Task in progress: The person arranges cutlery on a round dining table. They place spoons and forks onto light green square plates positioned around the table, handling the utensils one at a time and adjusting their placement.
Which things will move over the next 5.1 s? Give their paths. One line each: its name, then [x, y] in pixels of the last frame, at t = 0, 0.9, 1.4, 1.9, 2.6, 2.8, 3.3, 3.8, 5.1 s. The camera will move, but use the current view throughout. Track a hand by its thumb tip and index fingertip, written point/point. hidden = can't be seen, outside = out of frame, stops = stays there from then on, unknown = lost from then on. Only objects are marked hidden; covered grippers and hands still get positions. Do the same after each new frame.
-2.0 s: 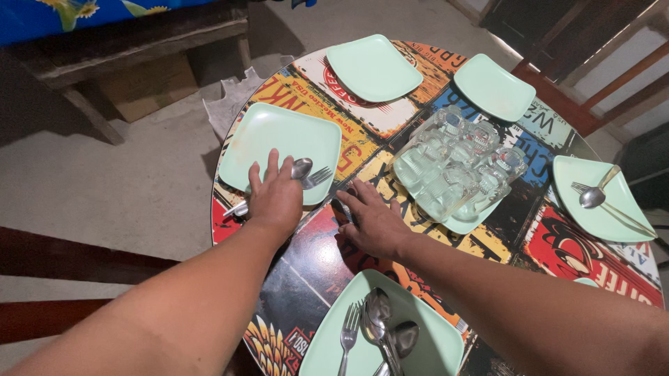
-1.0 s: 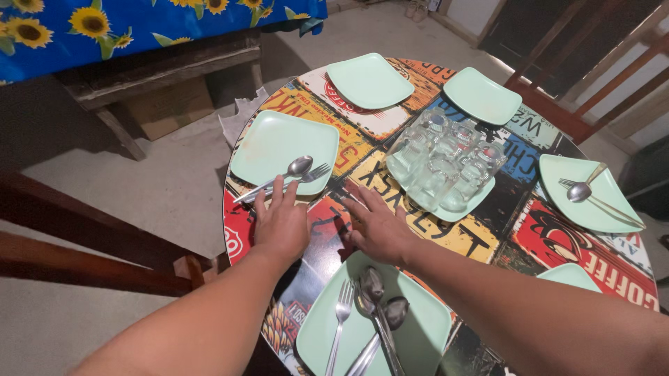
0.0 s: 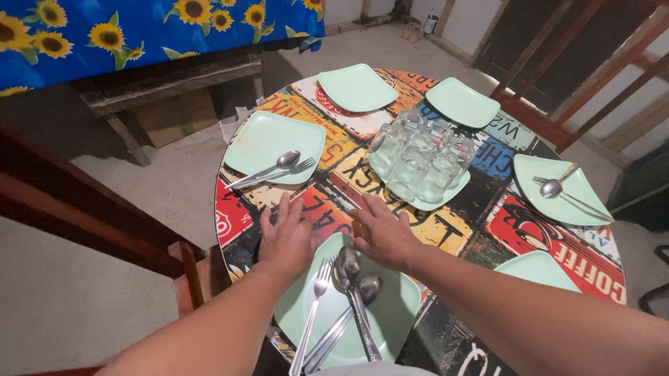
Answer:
metal spoon: [355, 296] [355, 296] [355, 296] [355, 296] [354, 300] [348, 300] [342, 301] [334, 300] [327, 269]
left hand: [310, 242]/[308, 230] [327, 286]/[326, 284] [333, 297]/[330, 290] [348, 301]/[335, 293] [357, 305]/[339, 290] [357, 306]/[339, 290] [356, 306]/[339, 295] [346, 295]/[331, 289] [331, 264]/[329, 256]
right hand: [356, 245]/[352, 214] [371, 285]/[377, 270] [375, 301]/[383, 291] [379, 302]/[387, 296] [384, 301]/[388, 292] [385, 300]/[389, 291] [385, 300]/[387, 290] [382, 302]/[387, 293] [364, 266]/[360, 261]

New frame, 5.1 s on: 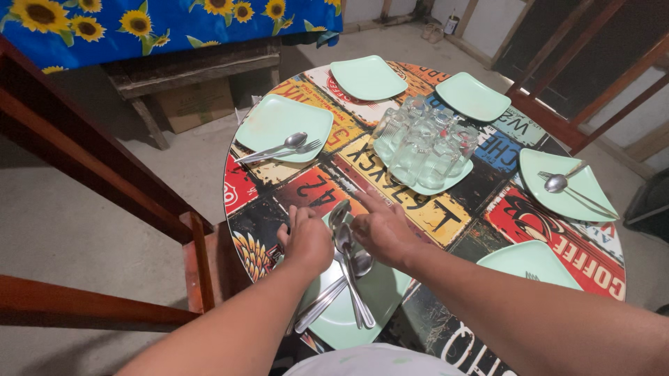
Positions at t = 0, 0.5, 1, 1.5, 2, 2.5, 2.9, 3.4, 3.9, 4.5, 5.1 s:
metal spoon: [324, 245] [327, 242] [339, 237] [338, 243] [336, 239] [336, 235] [335, 230] [331, 230] stops
left hand: [326, 235]/[325, 228] [329, 236]/[327, 230] [339, 241]/[336, 235] [337, 254]/[331, 241] [327, 256]/[322, 249] [326, 246]/[321, 246] [326, 242]/[319, 240] [321, 242]/[314, 242] [320, 245]/[314, 247] [331, 250]/[322, 243] [322, 254]/[316, 248]
right hand: [357, 237]/[353, 233] [357, 223]/[360, 214] [363, 227]/[356, 222] [370, 219]/[363, 219] [372, 216]/[366, 217] [364, 219]/[365, 216] [364, 210]/[365, 208] [350, 222]/[349, 213] [344, 239]/[340, 225] [345, 241]/[342, 238] [349, 236]/[343, 231]

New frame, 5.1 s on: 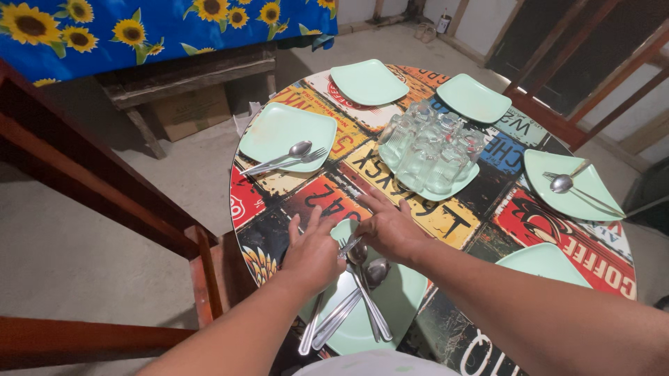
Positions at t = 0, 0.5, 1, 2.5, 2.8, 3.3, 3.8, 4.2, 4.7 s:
metal spoon: [346, 247] [344, 236] [343, 208] [340, 163] [337, 161] [345, 143] [354, 127] [354, 120] [355, 109]
left hand: [338, 266]/[331, 260] [337, 250]/[330, 252] [330, 225]/[325, 219] [325, 184]/[316, 177] [322, 179]/[315, 173] [333, 159]/[326, 155] [339, 144]/[334, 142] [342, 136]/[336, 134] [347, 124]/[340, 126]
right hand: [364, 247]/[357, 242] [362, 233]/[359, 229] [360, 209]/[352, 187] [358, 175]/[362, 151] [353, 170]/[362, 150] [369, 156]/[370, 131] [382, 141]/[386, 119] [386, 135]/[391, 117] [384, 126]/[389, 108]

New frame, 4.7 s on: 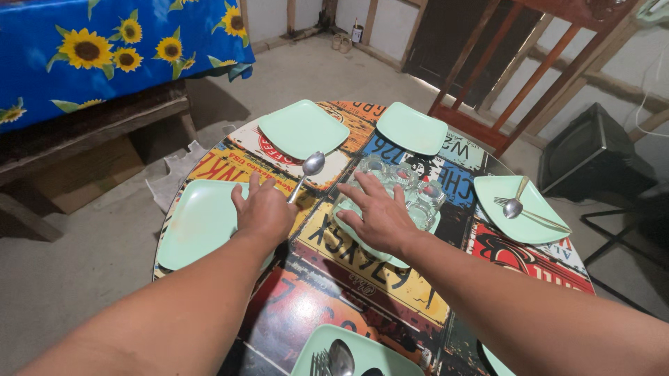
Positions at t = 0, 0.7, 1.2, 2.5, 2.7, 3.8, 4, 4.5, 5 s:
metal spoon: [298, 187] [297, 178] [295, 169] [296, 163] [296, 162] [302, 159] [301, 159] [310, 158] [327, 158]
left hand: [292, 209]/[282, 210] [292, 196]/[282, 194] [291, 184]/[283, 187] [298, 171]/[286, 172] [295, 169]/[285, 167] [295, 171]/[290, 170] [304, 170]/[292, 171] [308, 175]/[296, 176] [315, 178]/[294, 176]
right hand: [340, 214]/[341, 186] [338, 202]/[339, 177] [331, 189]/[341, 160] [326, 167]/[336, 150] [326, 166]/[336, 151] [328, 165]/[339, 152] [329, 165]/[340, 150] stops

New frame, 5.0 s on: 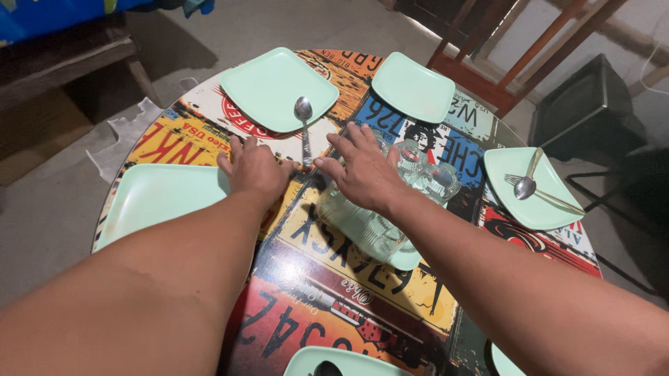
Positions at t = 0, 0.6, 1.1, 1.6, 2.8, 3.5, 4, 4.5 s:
left hand: [295, 166]/[267, 161] [300, 196]/[267, 154] [305, 226]/[270, 178] [307, 260]/[273, 208] [315, 356]/[285, 293] outside/[280, 334] outside/[283, 362] outside
right hand: [318, 161]/[332, 136] [319, 195]/[331, 157] [327, 226]/[336, 181] [333, 262]/[342, 212] [350, 359]/[352, 295] outside/[348, 327] outside/[332, 366] outside

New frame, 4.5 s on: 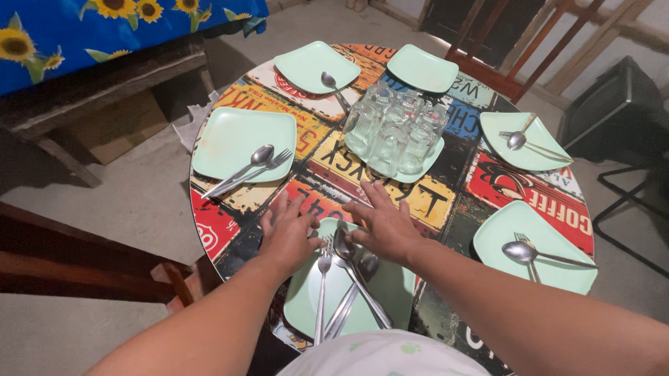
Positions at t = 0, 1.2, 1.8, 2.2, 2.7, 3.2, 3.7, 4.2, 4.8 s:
metal fork: [322, 283] [322, 283] [320, 286] [320, 286] [312, 278] [310, 263] [322, 248] [332, 237] [338, 233]
left hand: [323, 248]/[314, 231] [329, 279]/[312, 269] [329, 281]/[309, 271] [324, 281]/[309, 272] [318, 275]/[308, 266] [316, 270]/[305, 263] [326, 259]/[315, 246] [336, 256]/[326, 249] [337, 255]/[330, 251]
right hand: [350, 240]/[345, 210] [350, 257]/[347, 223] [350, 261]/[346, 226] [351, 260]/[346, 226] [350, 259]/[346, 226] [349, 257]/[344, 223] [349, 246]/[335, 216] [349, 241]/[339, 224] [357, 225]/[351, 220]

